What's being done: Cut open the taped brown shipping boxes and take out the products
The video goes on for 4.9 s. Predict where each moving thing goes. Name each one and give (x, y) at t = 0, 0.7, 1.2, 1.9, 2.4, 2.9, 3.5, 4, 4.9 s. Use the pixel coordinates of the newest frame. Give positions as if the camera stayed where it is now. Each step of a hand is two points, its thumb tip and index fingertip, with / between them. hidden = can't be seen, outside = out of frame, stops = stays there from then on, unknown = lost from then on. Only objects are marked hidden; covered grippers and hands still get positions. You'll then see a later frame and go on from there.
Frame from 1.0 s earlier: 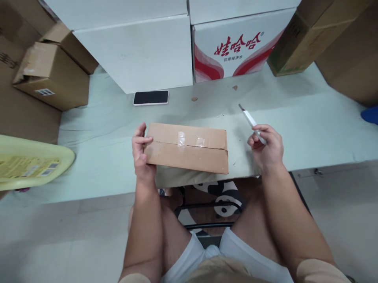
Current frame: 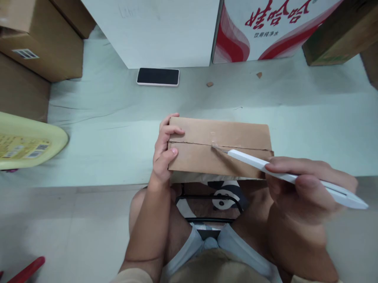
brown shipping box with short tape strip: (220, 147) (220, 148) (220, 147) (221, 147) (221, 146) (223, 160) (229, 156) (217, 159) (198, 157)
white utility knife: (289, 176) (288, 178) (281, 143) (278, 128) (277, 123) stops
left hand: (179, 153)/(182, 135) (180, 154)/(181, 137) (180, 154)/(181, 136) (179, 153)/(181, 134) (169, 137)/(167, 131) (147, 149)/(187, 146) (147, 176)/(172, 153) (170, 202)/(168, 154) (166, 193)/(165, 157)
right hand: (296, 173)/(264, 169) (282, 172)/(259, 171) unknown

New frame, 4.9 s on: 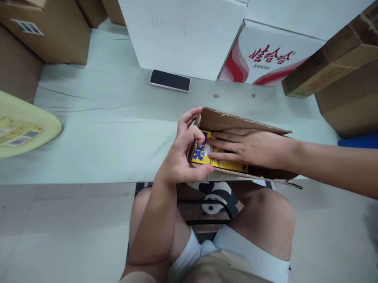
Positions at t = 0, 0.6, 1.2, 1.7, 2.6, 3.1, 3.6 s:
brown shipping box with short tape strip: (242, 146) (243, 143) (239, 144) (234, 144) (240, 146) (167, 118) (120, 100)
yellow product carton: (219, 155) (218, 147) (224, 146) (228, 148) (258, 137) (244, 138) (234, 139)
left hand: (214, 175)/(198, 149) (198, 171)/(192, 149) (215, 176)/(207, 150) (218, 176)/(209, 149) (220, 173)/(203, 145) (161, 135)/(122, 130) unknown
right hand: (231, 155)/(208, 158) (251, 157)/(237, 143) (252, 149)/(252, 148) (245, 168)/(253, 151) (279, 165)/(321, 142) unknown

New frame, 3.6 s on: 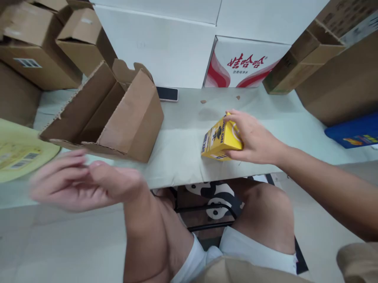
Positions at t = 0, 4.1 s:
yellow product carton: (222, 139) (281, 74)
right hand: (224, 152)/(222, 124) (261, 105)/(266, 99)

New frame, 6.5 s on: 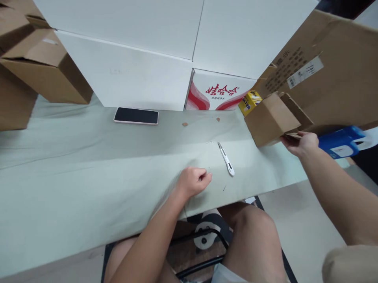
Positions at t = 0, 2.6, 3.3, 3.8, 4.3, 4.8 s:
white utility knife: (226, 160) hidden hidden hidden hidden (306, 171)
brown shipping box with barcode label: (13, 90) (189, 151) (200, 166) (200, 165) (203, 166) (213, 168)
left hand: (209, 175)/(197, 181) (105, 149)/(128, 143) (173, 175)/(167, 150) (176, 173)/(169, 150) (179, 174)/(171, 151) (191, 179)/(183, 154)

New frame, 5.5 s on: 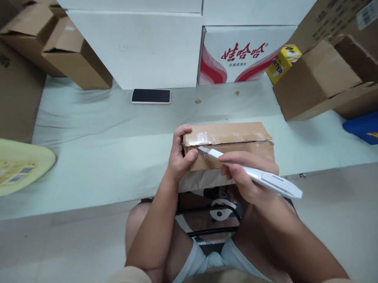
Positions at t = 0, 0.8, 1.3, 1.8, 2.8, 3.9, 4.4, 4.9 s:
white utility knife: (251, 171) (292, 138) hidden hidden (248, 135) stops
brown shipping box with barcode label: (227, 145) (226, 144) (222, 145) (218, 144) (222, 149) (206, 135) (127, 133) (96, 136)
white Super Meal box: hidden hidden hidden (224, 138) (224, 138) (226, 120) (257, 106) (246, 113)
left hand: (196, 154)/(190, 130) (197, 153)/(190, 128) (197, 150)/(189, 127) (171, 139)/(166, 132) (177, 158)/(176, 153) (146, 136)/(141, 161) (9, 154)/(61, 169) (94, 171)/(125, 170)
right hand: (227, 165)/(217, 163) (281, 133)/(281, 128) (253, 141)/(251, 135) (296, 149)/(272, 162) (327, 150)/(318, 152) (259, 153)/(262, 106) (271, 130)/(253, 124) (231, 136)/(215, 138)

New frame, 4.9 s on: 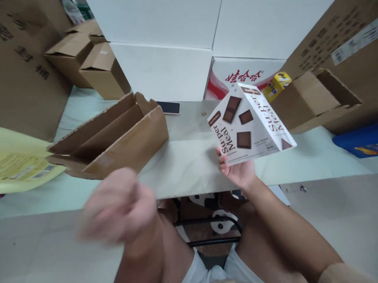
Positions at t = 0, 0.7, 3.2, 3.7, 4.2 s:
white Super Meal box: (249, 124) (212, 140) hidden (277, 92) (264, 78)
left hand: (142, 161)/(152, 166) (201, 144)/(194, 140) (217, 148)/(206, 156) (220, 152)/(209, 158) (219, 152)/(208, 158)

